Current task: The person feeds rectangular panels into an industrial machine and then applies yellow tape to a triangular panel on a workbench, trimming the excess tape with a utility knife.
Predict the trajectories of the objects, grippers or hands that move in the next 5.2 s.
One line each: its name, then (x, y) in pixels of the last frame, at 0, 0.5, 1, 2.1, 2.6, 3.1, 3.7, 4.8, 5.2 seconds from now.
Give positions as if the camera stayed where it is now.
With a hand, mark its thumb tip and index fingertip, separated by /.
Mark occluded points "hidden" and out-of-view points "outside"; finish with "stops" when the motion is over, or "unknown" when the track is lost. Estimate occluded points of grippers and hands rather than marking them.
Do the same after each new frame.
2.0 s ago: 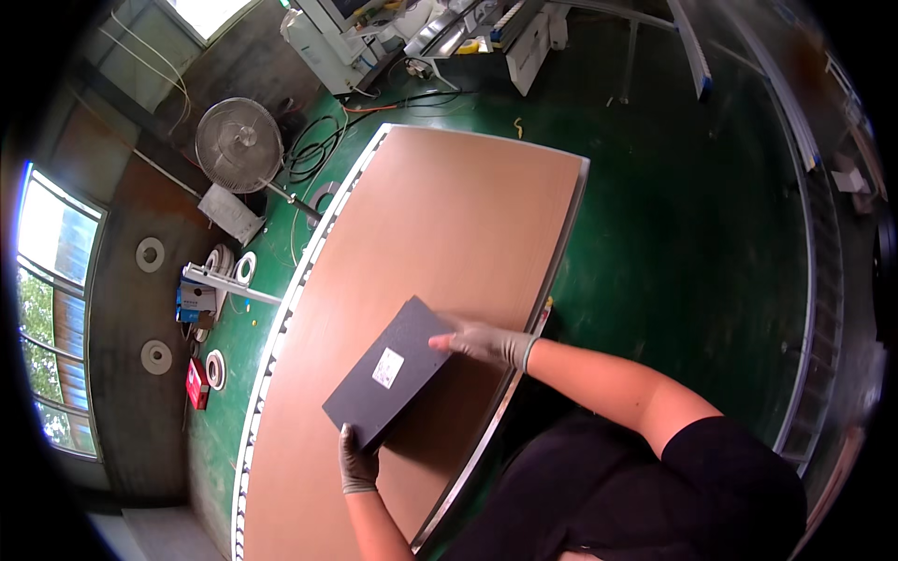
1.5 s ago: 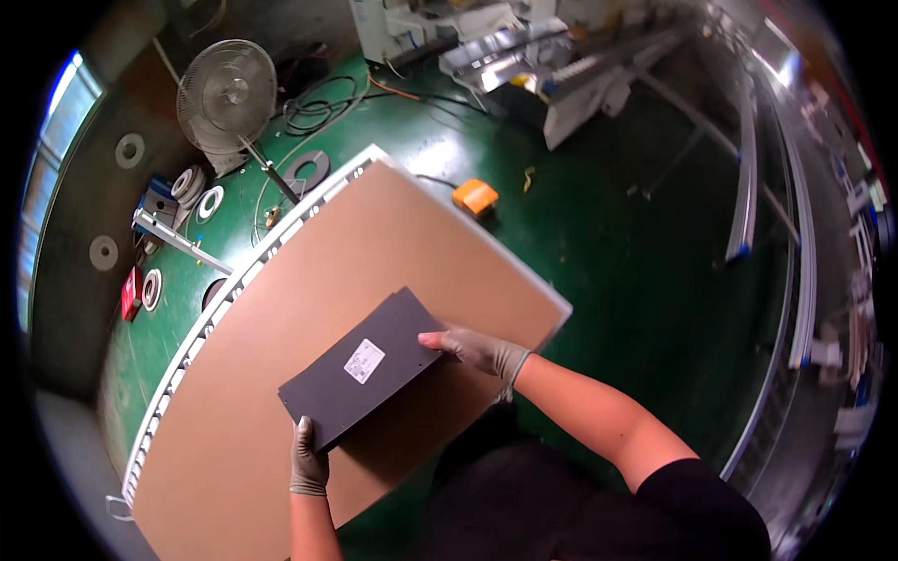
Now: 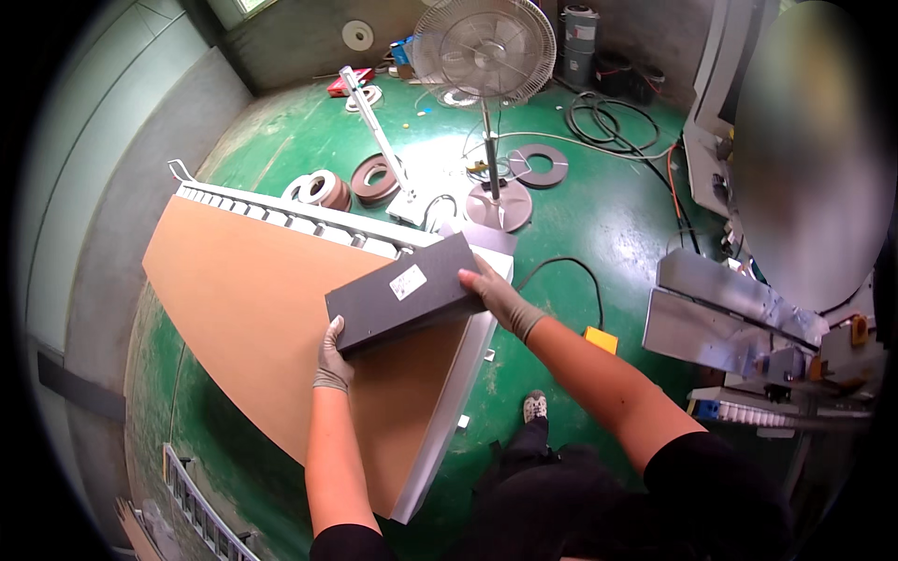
dark gray panel with white label: (404, 289) (413, 365) (625, 332) (772, 353) (792, 355) hidden hidden hidden hidden
dark gray panel with white label: hidden (395, 300) (395, 300) (395, 300) (395, 300) (395, 300) (426, 313) (746, 342) (772, 348)
left hand: (334, 318)/(347, 313) (341, 412)/(348, 398) (560, 350)/(542, 309) (744, 373)/(755, 350) (758, 377)/(761, 370) (532, 314)/(541, 320) (460, 328)/(469, 333) (668, 366)/(678, 335) (707, 367)/(721, 341)
right hand: (459, 273)/(463, 256) (469, 353)/(476, 327) (666, 360)/(671, 345) (770, 386)/(773, 379) (770, 387)/(777, 378) (719, 345)/(718, 344) (708, 317)/(708, 318) (749, 384)/(748, 379) (747, 385)/(754, 374)

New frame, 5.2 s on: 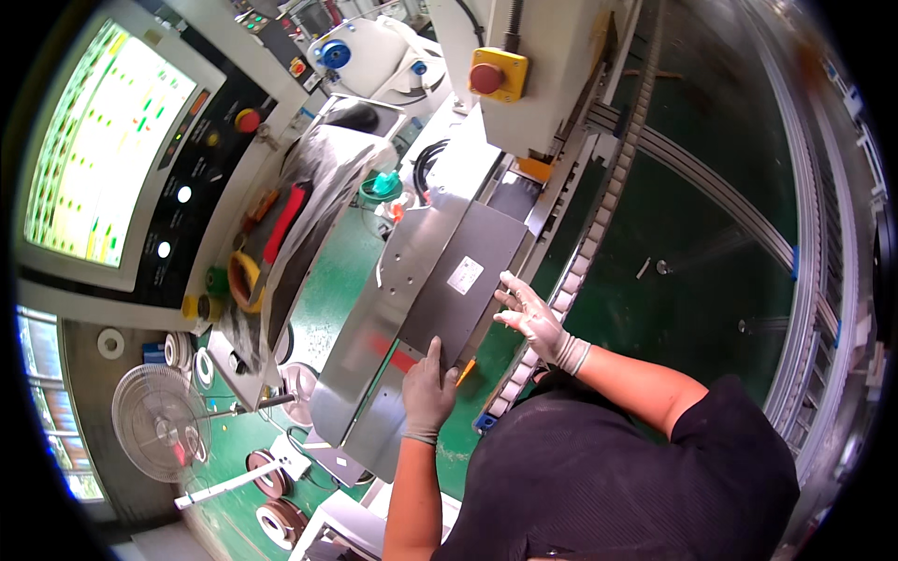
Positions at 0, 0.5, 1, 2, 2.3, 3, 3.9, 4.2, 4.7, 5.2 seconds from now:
dark gray panel with white label: (462, 282) (496, 222) hidden hidden hidden hidden hidden hidden hidden hidden
dark gray panel with white label: outside outside outside outside outside (393, 450) (472, 265) (507, 209) hidden hidden
left hand: (456, 371)/(433, 340) (489, 306)/(476, 274) (495, 294)/(485, 273) (350, 556)/(358, 551) (380, 526)/(379, 519) (370, 473)/(379, 463) (460, 352)/(439, 322) (499, 281)/(475, 255) (496, 306)/(490, 287) (356, 508)/(358, 501)
right hand: (504, 317)/(503, 275) (525, 272)/(521, 239) (519, 265)/(513, 253) (401, 399)/(396, 393) (405, 408)/(392, 397) (475, 396)/(471, 395) (516, 280)/(515, 248) (517, 274)/(515, 244) (516, 264)/(508, 249) (429, 358)/(431, 354)

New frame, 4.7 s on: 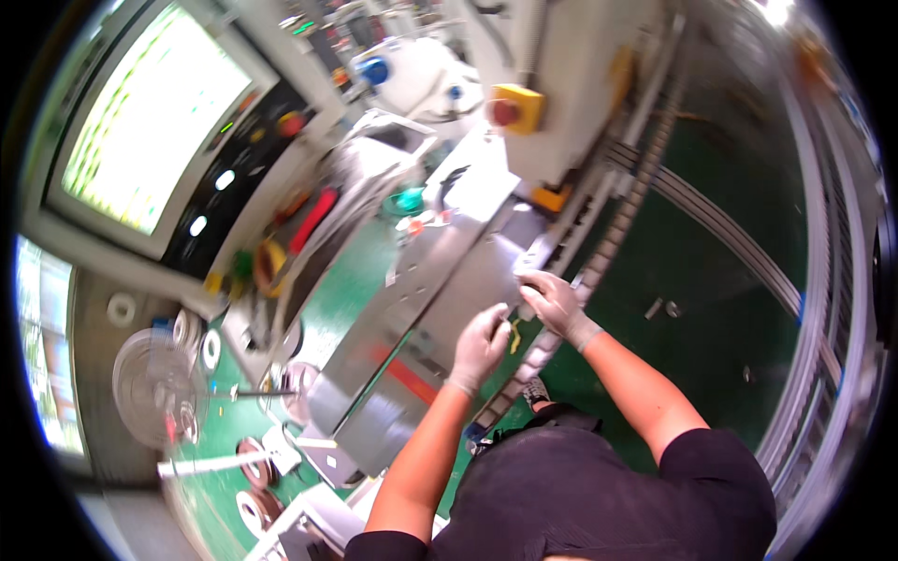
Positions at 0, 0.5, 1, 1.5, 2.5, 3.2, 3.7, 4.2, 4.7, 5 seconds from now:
dark gray panel with white label: (296, 546) (296, 546) (312, 559) outside (334, 512) (430, 456) (443, 341) (495, 268) (538, 211) hidden
left hand: (502, 326)/(500, 308) (335, 501)/(339, 495) (321, 553)/(333, 547) (320, 560)/(334, 547) (355, 536)/(344, 514) (373, 475)/(365, 463) (418, 402)/(415, 420) (483, 344)/(459, 358) (548, 241)/(529, 253) (497, 324)/(489, 330)
right hand: (527, 289)/(521, 275) (432, 367)/(434, 363) (394, 369)/(401, 360) (393, 367)/(399, 359) (392, 498)/(398, 488) (477, 389)/(453, 380) (511, 311)/(517, 299) (529, 306)/(541, 270) (559, 249)/(568, 220) (537, 274)/(535, 257)

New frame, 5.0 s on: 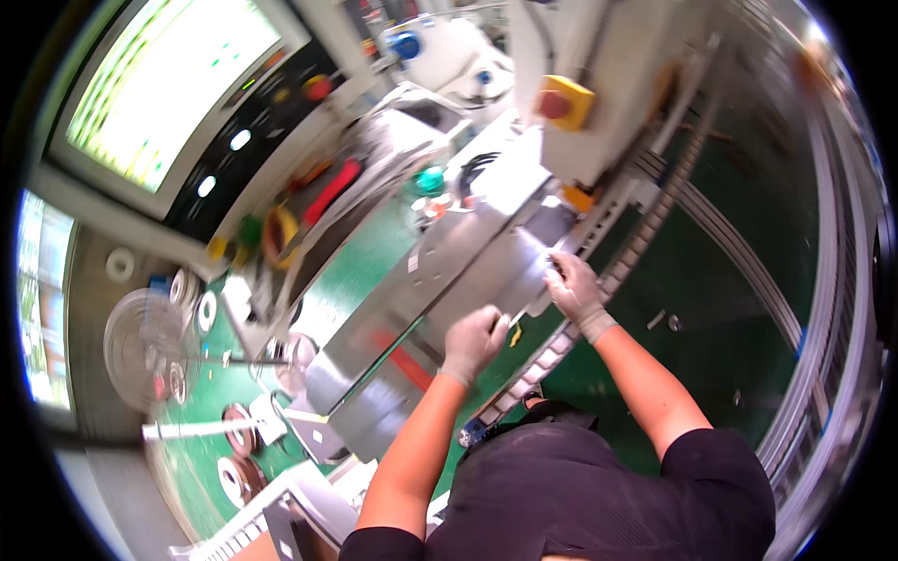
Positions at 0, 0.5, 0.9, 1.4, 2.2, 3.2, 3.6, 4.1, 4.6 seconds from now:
dark gray panel with white label: (282, 536) (282, 536) (291, 545) (290, 541) (331, 508) (442, 335) (519, 254) (557, 206) hidden
left hand: (508, 318)/(498, 324) (312, 498)/(326, 487) (299, 529)/(315, 526) (299, 533)/(314, 531) (360, 512)/(355, 500) (429, 403)/(408, 373) (497, 329)/(483, 296) (529, 274)/(523, 257) (325, 477)/(331, 474)
right hand: (552, 271)/(551, 254) (390, 397)/(396, 393) (384, 389)/(391, 386) (385, 383)/(389, 378) (404, 453)/(375, 420) (493, 350)/(510, 313) (543, 299)/(557, 260) (553, 275)/(550, 253) (469, 356)/(462, 348)

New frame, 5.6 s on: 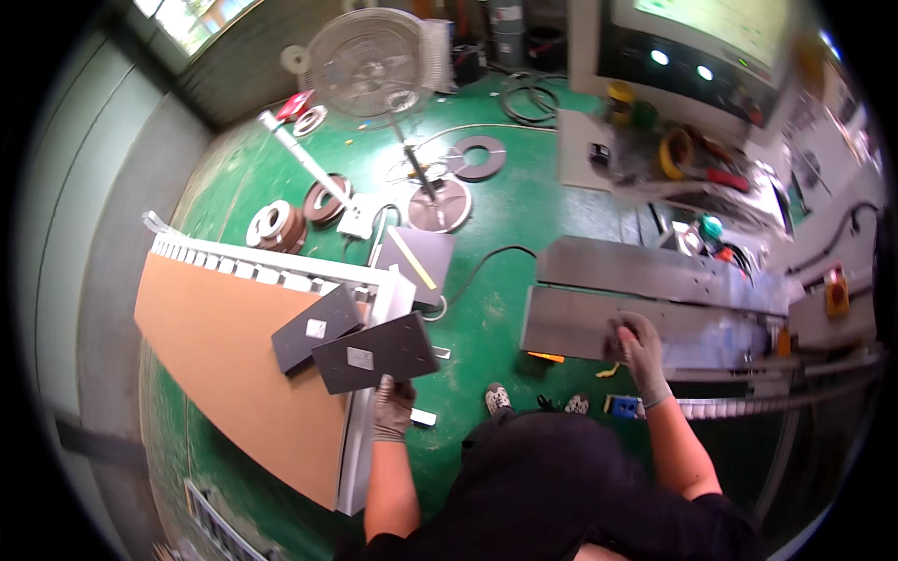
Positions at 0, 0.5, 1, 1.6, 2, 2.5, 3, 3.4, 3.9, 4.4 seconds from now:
dark gray panel with white label: (373, 355) (595, 339) (697, 328) (754, 332) (766, 337) hidden hidden hidden hidden hidden
dark gray panel with white label: (313, 328) (313, 328) (313, 328) (313, 328) (313, 328) (313, 328) (319, 327) (320, 326) (465, 325) (615, 342)
left hand: (388, 373)/(394, 363) (466, 321)/(473, 316) (624, 352)/(632, 318) (704, 351)/(716, 321) (724, 355)/(729, 345) (506, 302)/(512, 304) (351, 317)/(378, 317) (364, 324)/(381, 327) (518, 375)/(524, 378) (513, 318)/(526, 324)
right hand: (617, 334)/(617, 321) (629, 378)/(618, 370) (697, 377)/(714, 364) (730, 364)/(746, 351) (739, 363)/(750, 352) (673, 356)/(683, 338) (636, 334)/(648, 304) (637, 333)/(649, 305) (605, 359)/(611, 324) (633, 365)/(622, 376)

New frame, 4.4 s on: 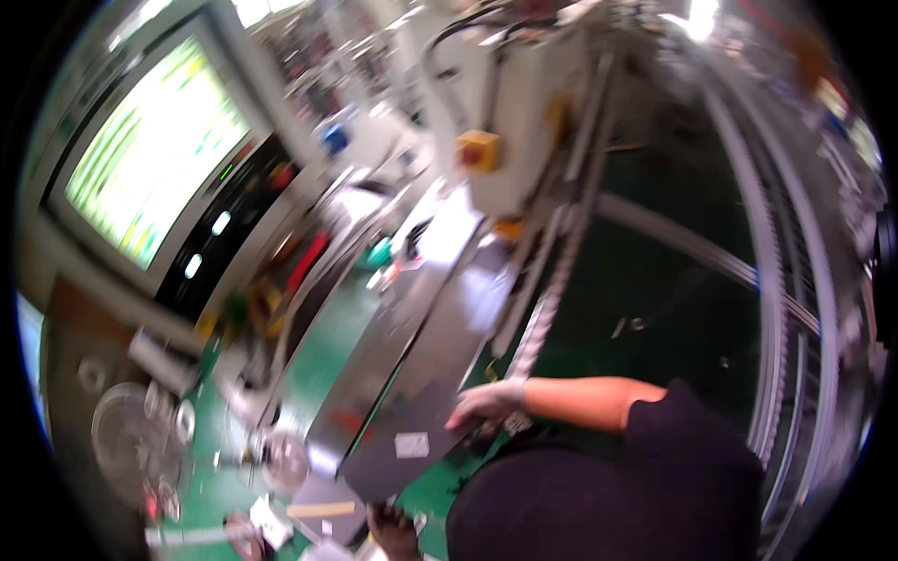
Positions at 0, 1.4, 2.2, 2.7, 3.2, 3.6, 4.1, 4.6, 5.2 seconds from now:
dark gray panel with white label: (406, 445) (516, 219) hidden hidden hidden hidden hidden hidden hidden
dark gray panel with white label: outside outside outside outside outside (398, 484) (446, 380) (465, 310) (494, 249)
left hand: (369, 493)/(381, 481) (501, 300)/(494, 316) (353, 497)/(328, 493) outside outside (423, 486)/(379, 450) (417, 447)/(399, 414) (453, 391)/(435, 362) (508, 292)/(483, 268)
right hand: (447, 421)/(455, 432) (504, 301)/(511, 277) (462, 373)/(455, 363) (458, 379)/(448, 363) (448, 394)/(442, 378) (412, 474)/(414, 470) (486, 343)/(487, 341) (546, 288)/(553, 291) (546, 285)/(550, 290)

